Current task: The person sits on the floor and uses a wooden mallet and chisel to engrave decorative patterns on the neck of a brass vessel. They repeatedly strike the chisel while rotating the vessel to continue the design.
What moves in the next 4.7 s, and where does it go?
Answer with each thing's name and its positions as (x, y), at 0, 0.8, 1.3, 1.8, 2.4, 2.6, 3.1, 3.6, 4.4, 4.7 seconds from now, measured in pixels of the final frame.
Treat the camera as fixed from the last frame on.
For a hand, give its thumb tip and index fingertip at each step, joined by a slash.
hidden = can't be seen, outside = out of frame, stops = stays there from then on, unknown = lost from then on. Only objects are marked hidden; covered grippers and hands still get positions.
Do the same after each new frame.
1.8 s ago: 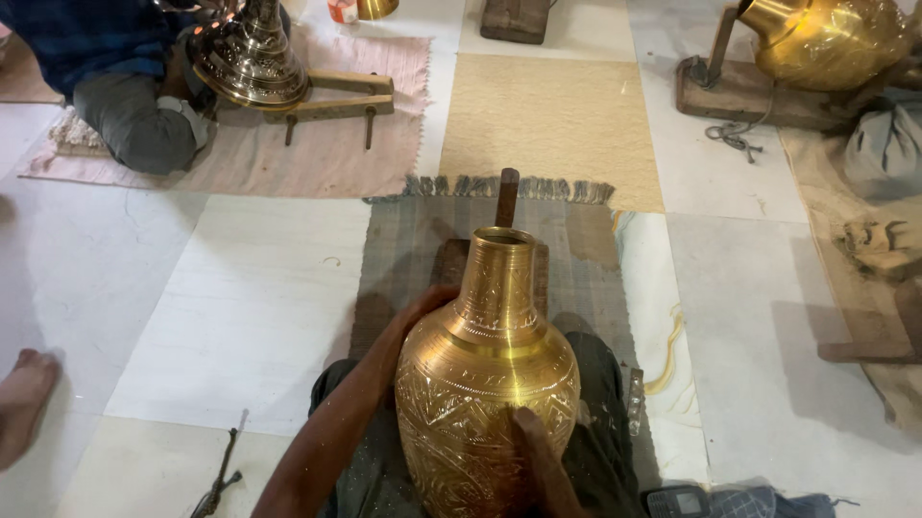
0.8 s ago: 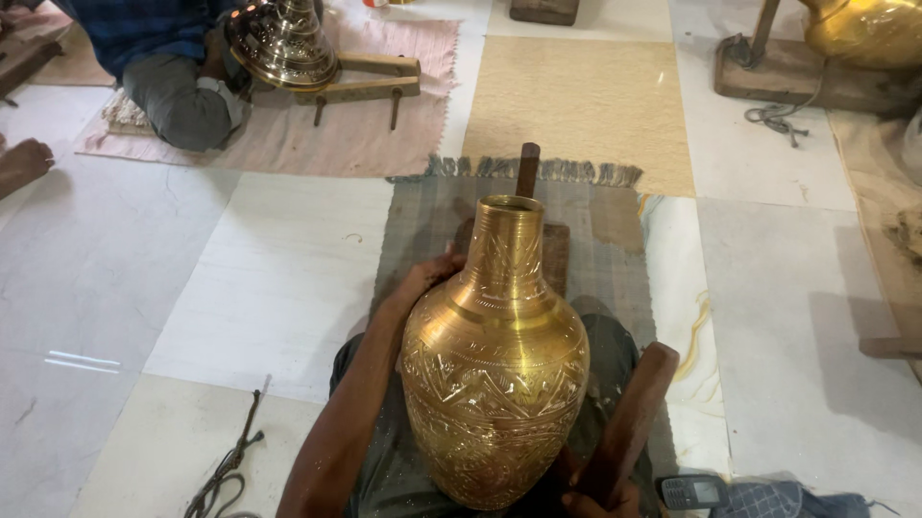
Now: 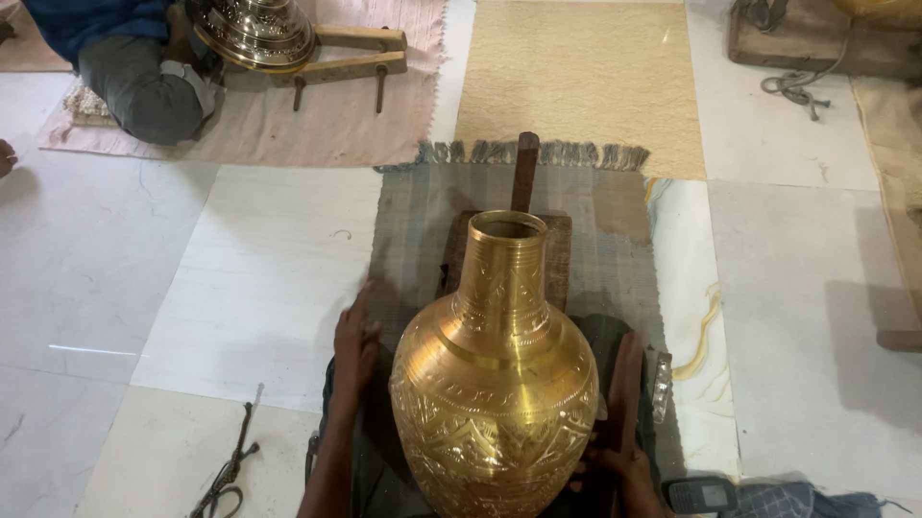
wooden mallet stick: (622, 410) (621, 415) (648, 427) (654, 354) (659, 307) (698, 269) (709, 248) (694, 260) (635, 297) (693, 244)
small metal chisel: hidden (348, 311) (533, 300) (542, 300) (542, 300) (546, 298) (538, 305) stops
left hand: (374, 321)/(368, 276) (368, 352)/(381, 334) (501, 334)/(538, 284) (510, 327)/(541, 297) (510, 340)/(542, 301) (511, 330)/(548, 297) (506, 324)/(546, 294) (509, 333)/(534, 291) (487, 318)/(523, 303) (479, 316)/(522, 287)
right hand: (593, 446)/(584, 430) (587, 447)/(583, 445) (624, 491)/(640, 463) (680, 434)/(684, 363) (715, 375)/(690, 291) (709, 368)/(705, 284) (710, 362)/(713, 293) (700, 376)/(675, 293) (685, 373)/(674, 296) (673, 353)/(683, 275)

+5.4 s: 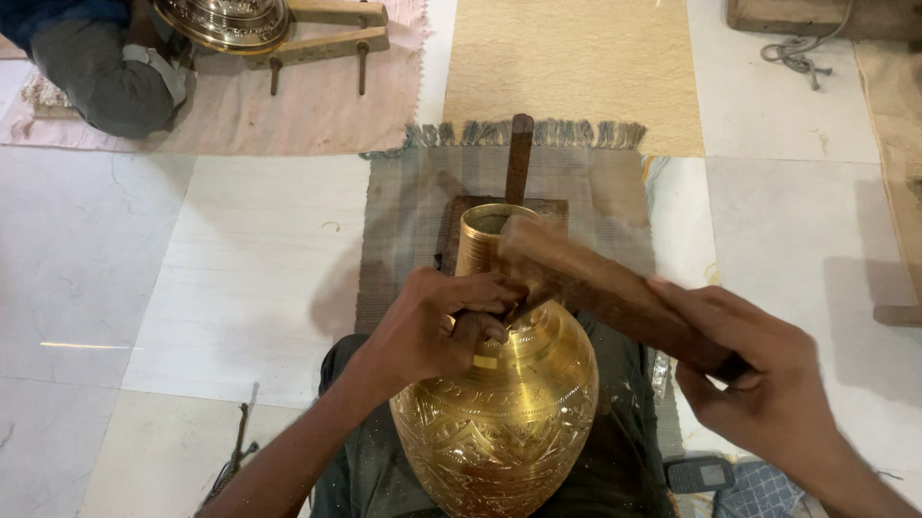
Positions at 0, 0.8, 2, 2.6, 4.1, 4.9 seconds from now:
wooden mallet stick: (622, 298) (646, 277) (629, 285) (688, 326) (613, 308) (522, 224)
small metal chisel: (527, 304) (523, 299) (518, 291) (347, 258) (501, 297) (485, 291)
left hand: (476, 314)/(512, 294) (472, 306)/(511, 285) (474, 301)/(505, 286) (377, 282)/(367, 265) (491, 300)/(513, 301) (479, 304)/(500, 295)
right hand: (674, 359)/(667, 274) (684, 356)/(679, 286) (685, 347)/(669, 277) (647, 391)/(653, 360) (635, 413)/(643, 390) (728, 304)/(696, 243)

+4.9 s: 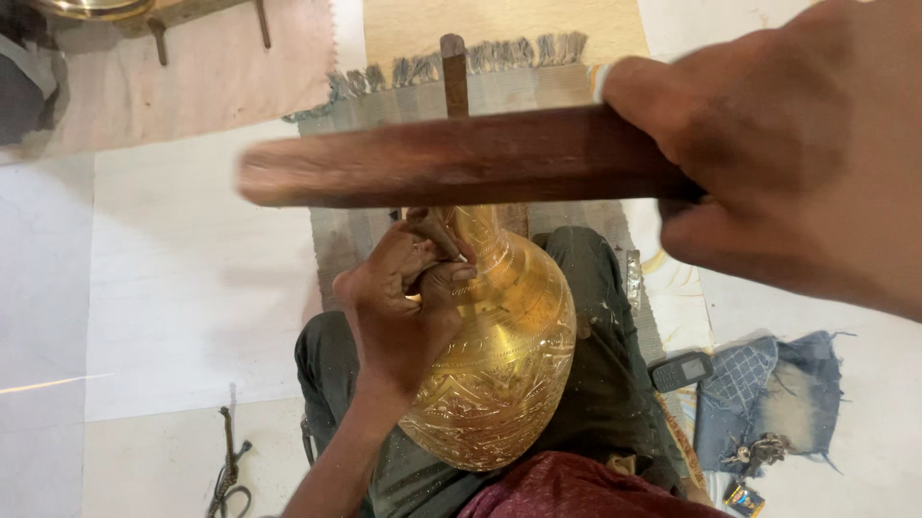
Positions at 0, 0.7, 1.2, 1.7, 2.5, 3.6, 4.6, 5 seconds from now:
wooden mallet stick: (468, 158) (421, 172) (437, 174) (443, 194) (387, 168) (304, 42) (392, 159) (421, 171)
left hand: (441, 256)/(460, 241) (441, 256)/(457, 252) (437, 262)/(457, 245) (438, 253)/(458, 235) (441, 249)/(458, 236) (430, 258)/(446, 217) (431, 254)/(447, 217) (433, 248)/(440, 206)
right hand: (696, 203)/(655, 143) (683, 218)/(638, 152) (661, 192)/(610, 137) (647, 212)/(603, 150) (627, 208)/(597, 156) (614, 175)/(585, 127) (622, 184)/(591, 157) (630, 190)/(596, 152)

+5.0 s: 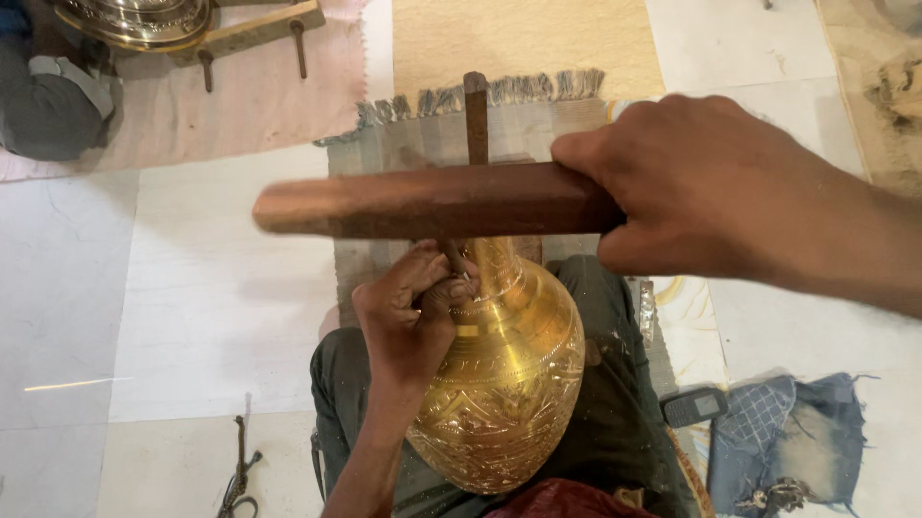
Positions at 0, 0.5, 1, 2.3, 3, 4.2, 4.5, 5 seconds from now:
wooden mallet stick: (439, 201) (466, 89) (432, 167) (464, 187) (490, 175) (558, 128) (636, 111) (593, 140)
small metal chisel: (455, 259) (460, 246) (464, 247) (473, 253) (486, 247) (503, 251) stops
left hand: (448, 273)/(456, 234) (447, 270)/(457, 239) (441, 272)/(456, 245) (459, 260)/(476, 243) (458, 265)/(481, 247) (473, 266)/(488, 256) (470, 269)/(487, 251) (458, 268)/(485, 265)
right hand: (637, 227)/(606, 190) (602, 221)/(603, 196) (641, 239)/(607, 210) (612, 252)/(606, 223) (630, 259)/(637, 232) (641, 274)/(649, 247) (637, 272)/(639, 239) (631, 285)/(637, 259)

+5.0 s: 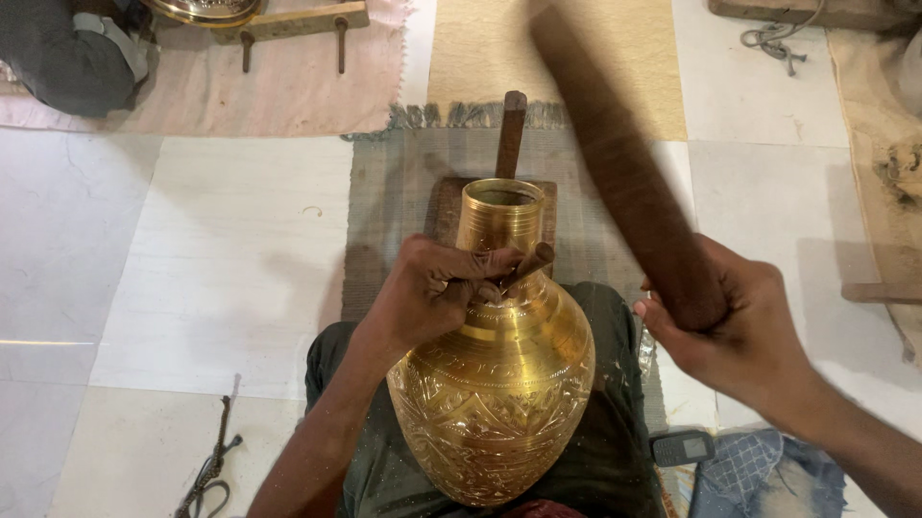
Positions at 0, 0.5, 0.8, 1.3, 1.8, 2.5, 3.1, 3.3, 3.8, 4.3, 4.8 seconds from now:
wooden mallet stick: (628, 170) (581, 252) (593, 233) (630, 139) (631, 109) (508, 197) (550, 173) (583, 194) (656, 362) (618, 297) (495, 126)
small metal chisel: (523, 269) (514, 275) (511, 261) (516, 261) (505, 257) (504, 262) (509, 262) (463, 230) (480, 240) (499, 271) (480, 266)
left hand: (477, 275)/(505, 276) (481, 268)/(511, 261) (478, 264)/(505, 252) (477, 263)/(501, 260) (479, 260)/(497, 248) (476, 263)/(500, 249) (474, 260)/(502, 253) (462, 251)/(474, 230) (495, 274)/(498, 242) (476, 295)/(494, 261) (462, 290)/(483, 252)
right hand: (647, 315)/(656, 289) (668, 345)/(676, 314) (638, 335)/(650, 306) (659, 299)/(664, 272) (646, 278)/(660, 253) (641, 291)/(643, 259) (649, 308)/(656, 274) (634, 317)/(657, 291) (618, 420)/(631, 412) (603, 387)/(625, 359) (654, 320)/(648, 270)

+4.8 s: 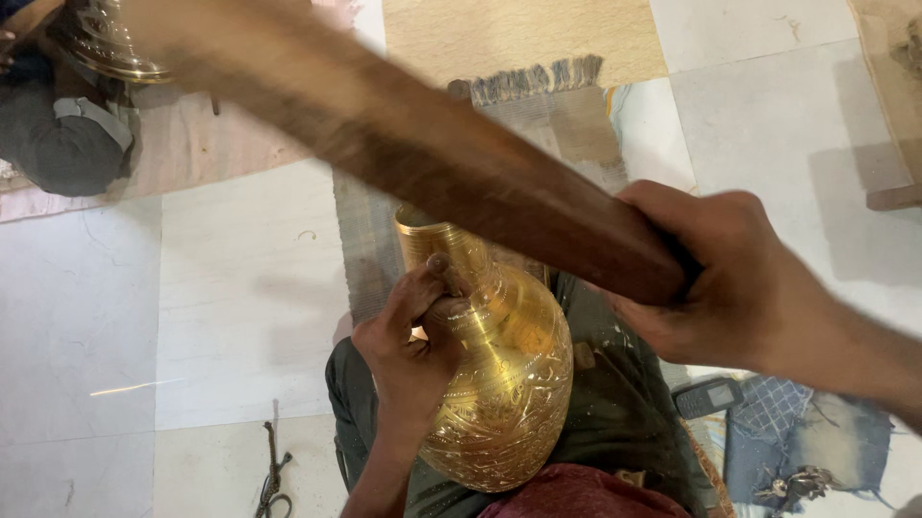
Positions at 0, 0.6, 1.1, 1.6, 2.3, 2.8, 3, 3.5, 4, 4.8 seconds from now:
wooden mallet stick: (418, 144) (427, 241) (382, 217) (349, 205) (470, 169) (613, 313) (692, 287) (601, 285) (627, 265) (650, 252)
small metal chisel: (444, 276) (445, 285) (438, 274) (442, 273) (397, 267) (492, 266) (500, 267) (481, 275) (501, 262) (511, 261)
left hand: (433, 301)/(442, 263) (428, 306)/(432, 258) (429, 303)/(435, 260) (430, 299)/(436, 253) (426, 277)/(418, 251) (453, 296)/(491, 246) (456, 301)/(494, 249) (453, 304)/(487, 244) (453, 305)/(487, 251) (462, 295)/(491, 251)
right hand: (614, 302)/(601, 252) (615, 278)/(595, 251) (585, 259)/(559, 214) (577, 253)/(554, 218) (585, 282)/(574, 255) (635, 402)/(657, 335) (672, 380)/(705, 319) (681, 363)/(685, 291) (678, 346)/(688, 270) (686, 333)/(690, 256)

